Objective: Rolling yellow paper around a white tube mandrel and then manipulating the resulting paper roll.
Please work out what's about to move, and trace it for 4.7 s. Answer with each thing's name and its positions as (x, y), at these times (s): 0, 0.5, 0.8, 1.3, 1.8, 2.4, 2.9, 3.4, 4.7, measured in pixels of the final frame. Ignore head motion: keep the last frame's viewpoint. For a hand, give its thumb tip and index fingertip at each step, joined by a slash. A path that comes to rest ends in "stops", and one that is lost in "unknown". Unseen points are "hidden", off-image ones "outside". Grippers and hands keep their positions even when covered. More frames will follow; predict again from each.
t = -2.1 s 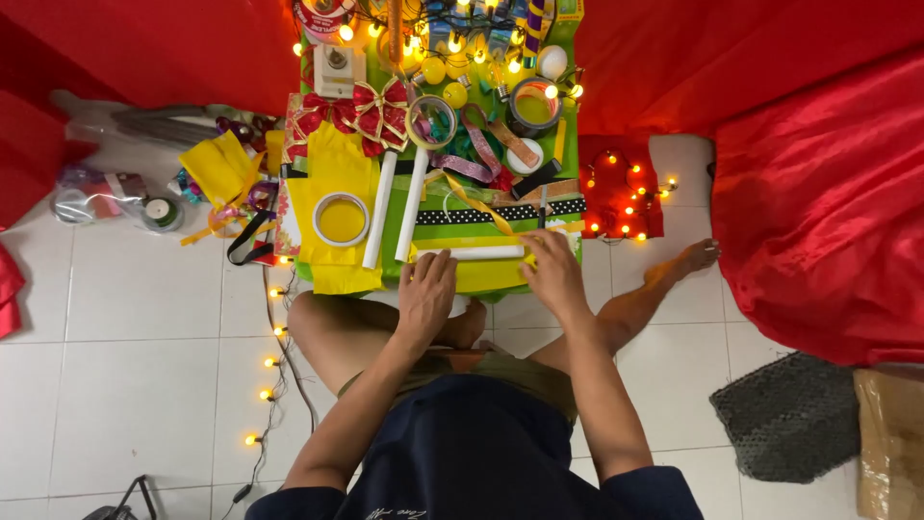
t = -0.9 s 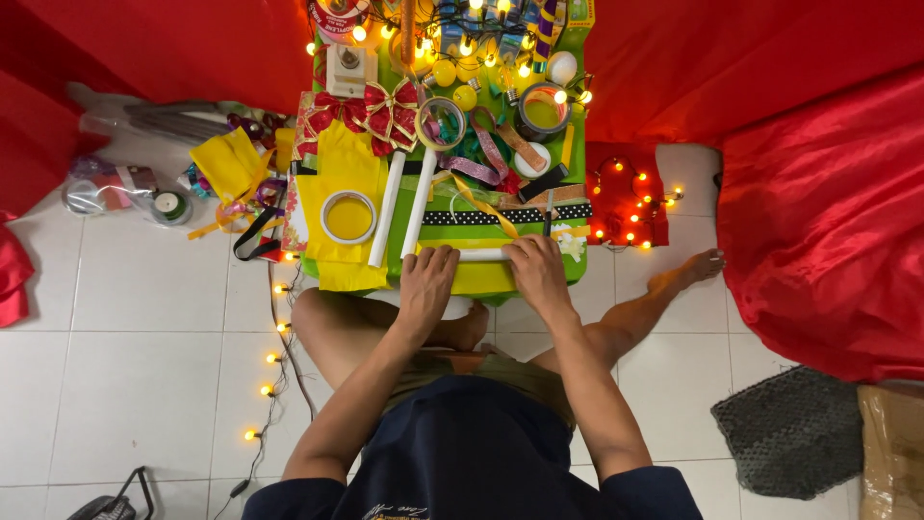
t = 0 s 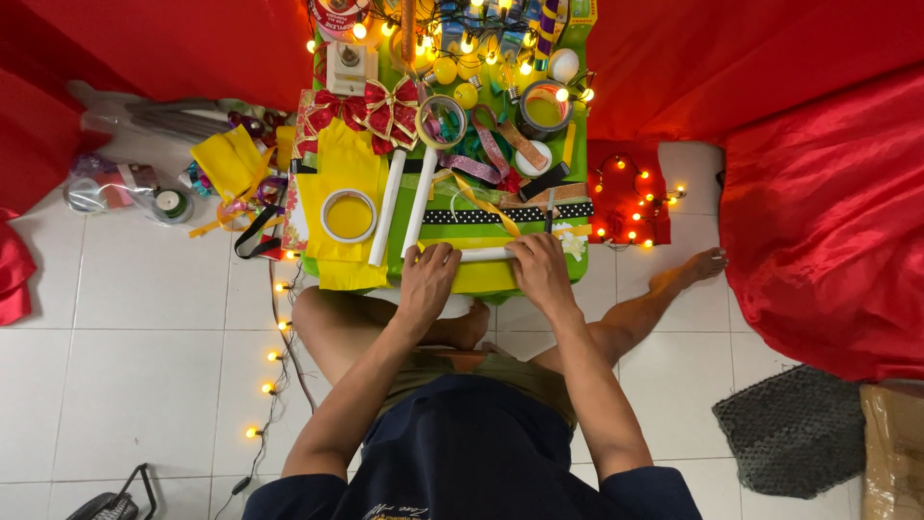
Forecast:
left hand: (445, 262)/(456, 259) (446, 268)/(457, 259) (442, 267)/(455, 263) (449, 263)/(461, 262) (439, 266)/(454, 263) (440, 263)/(452, 271) (441, 262)/(452, 260) (438, 255)/(453, 248) (443, 246)/(456, 237)

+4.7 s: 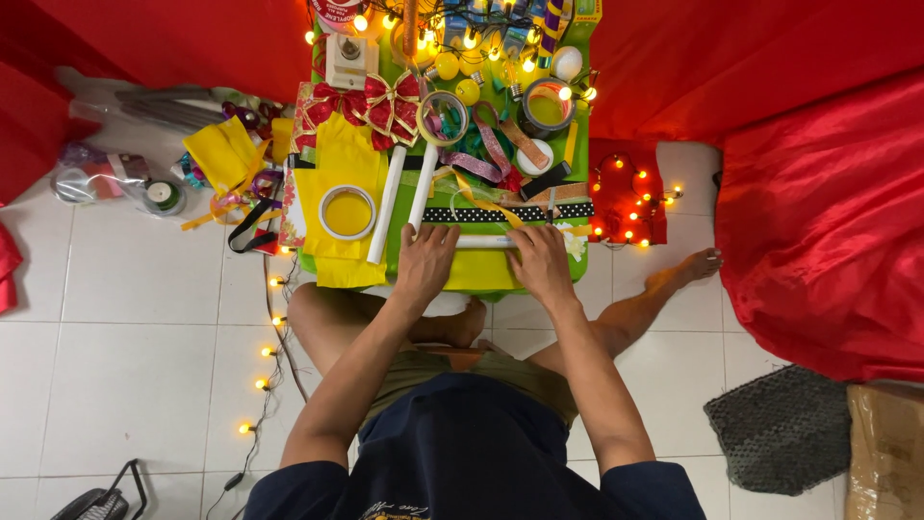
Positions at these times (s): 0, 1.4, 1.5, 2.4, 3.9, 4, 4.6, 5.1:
left hand: (443, 244)/(456, 235) (449, 227)/(451, 241) (450, 228)/(453, 241) (457, 247)/(461, 248) (456, 245)/(472, 248) (455, 245)/(471, 249) (453, 250)/(458, 254) (445, 252)/(455, 250)
right hand: (508, 252)/(508, 236) (511, 237)/(501, 235) (510, 237)/(501, 236) (495, 250)/(491, 232) (483, 257)/(487, 246) (484, 257)/(487, 247) (511, 259)/(503, 250) (516, 260)/(508, 249)

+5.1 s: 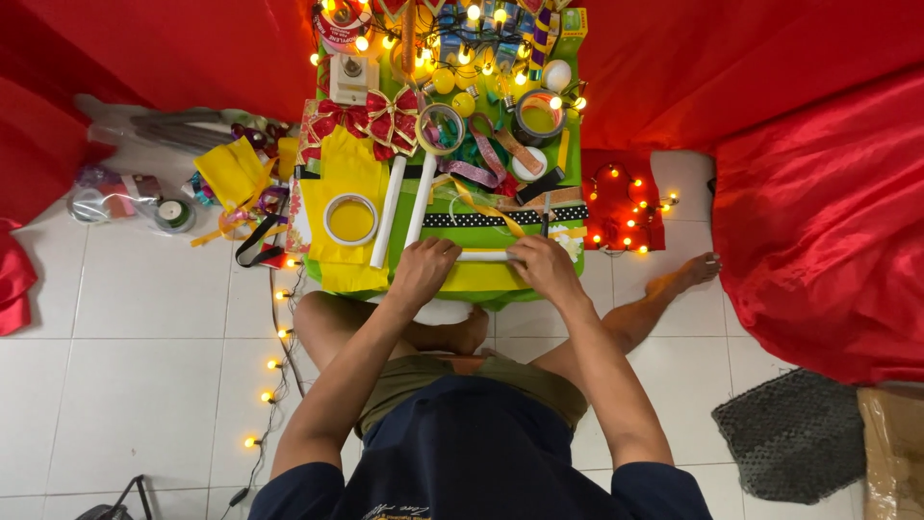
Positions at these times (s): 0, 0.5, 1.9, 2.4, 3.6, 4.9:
white tube: (482, 256) (488, 245) (503, 306) stops
yellow paper sheet: (482, 274) (501, 251) (533, 321) (533, 319) (530, 319) (527, 313)
left hand: (446, 256)/(456, 254) (453, 278)/(457, 262) (490, 343)/(491, 322) (493, 343)/(487, 314) (495, 333)/(491, 292) (493, 325)/(493, 290)
right hand: (515, 263)/(507, 252) (590, 265)/(574, 246) (552, 277)/(520, 251) (562, 280)/(520, 246) (563, 275)/(518, 245) (569, 277)/(523, 244)

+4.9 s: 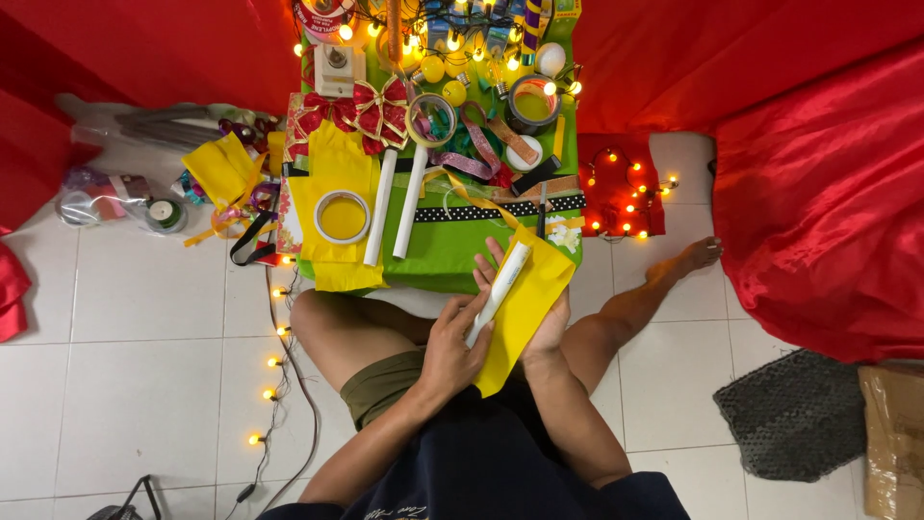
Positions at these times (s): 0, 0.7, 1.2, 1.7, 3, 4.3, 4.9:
yellow paper sheet: (523, 308) (518, 306) (516, 306) (518, 300) (510, 301) (505, 301) (496, 308)
right hand: (564, 269)/(516, 236) (564, 265)/(513, 231) (564, 263)/(511, 231) (565, 263)/(512, 230) (553, 259)/(502, 228) stops

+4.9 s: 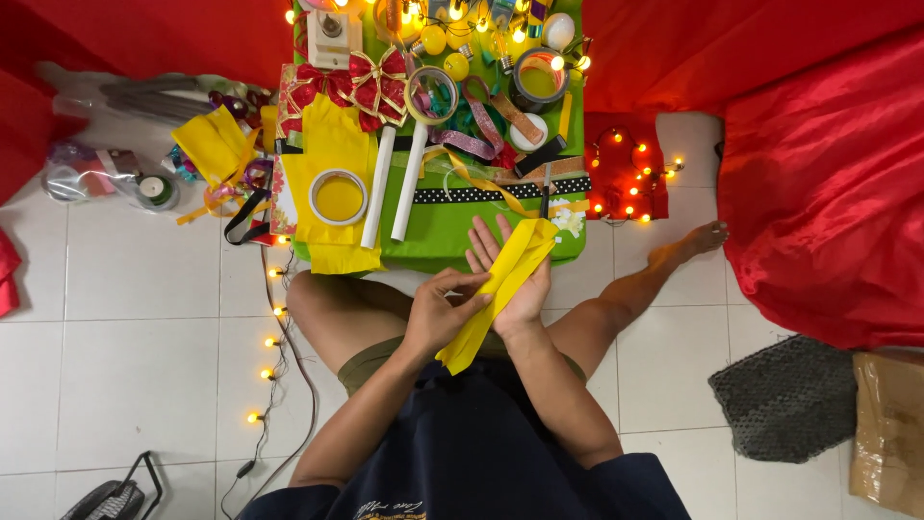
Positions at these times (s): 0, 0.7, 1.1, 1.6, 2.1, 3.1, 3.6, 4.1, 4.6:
yellow paper sheet: (497, 293) (493, 297) (476, 306) (476, 316) (472, 311) (504, 285) (502, 289) (495, 292) (492, 293)
left hand: (490, 298)/(485, 275) (485, 304)/(482, 269) (466, 312)/(467, 281) (469, 320)/(474, 285) (461, 320)/(467, 288) (491, 302)/(484, 265) (495, 307)/(485, 272) (488, 310)/(494, 281) (492, 316)/(495, 282)
right hand: (550, 242)/(502, 213) (546, 246)/(495, 217) (507, 272)/(520, 238) (524, 247)/(525, 241) (501, 284)/(531, 221) (536, 228)/(484, 213) (541, 231)/(476, 216) (536, 233)/(468, 226) (528, 237)/(461, 231)

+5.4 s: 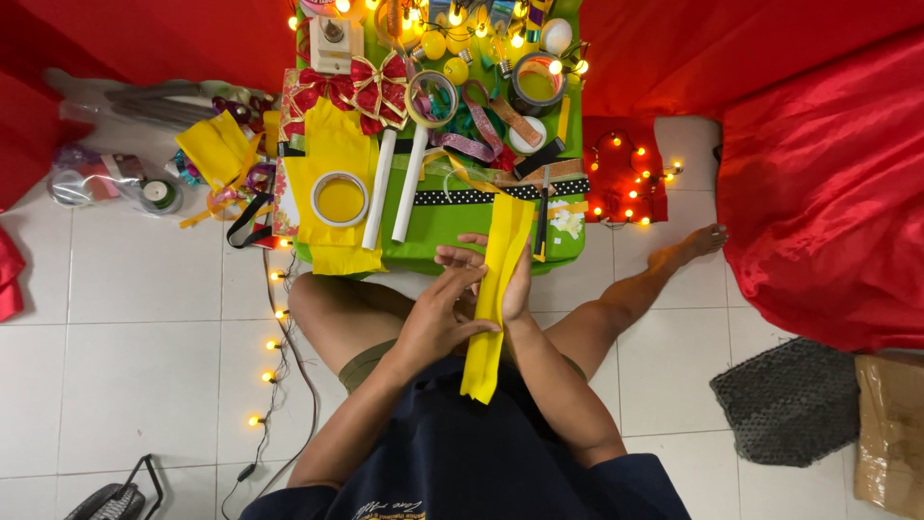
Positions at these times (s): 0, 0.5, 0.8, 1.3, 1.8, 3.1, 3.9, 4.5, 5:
yellow paper sheet: (497, 295) (497, 296) (490, 300) (461, 271) (465, 280) (439, 266) (410, 267) (414, 268) (422, 285)
left hand: (499, 325)/(483, 267) (489, 304)/(483, 264) (488, 313)/(487, 280) (463, 295)/(451, 267) (470, 305)/(459, 274) (455, 284)/(445, 262) (425, 279)/(410, 256) (441, 285)/(421, 260) (434, 305)/(432, 276)
right hand: (531, 238)/(462, 236) (536, 246)/(470, 237) (527, 257)/(485, 233) (497, 312)/(490, 297) (465, 318)/(475, 271) (472, 327)/(470, 291) (475, 333)/(487, 314) (457, 314)/(456, 286) (468, 331)/(460, 303)

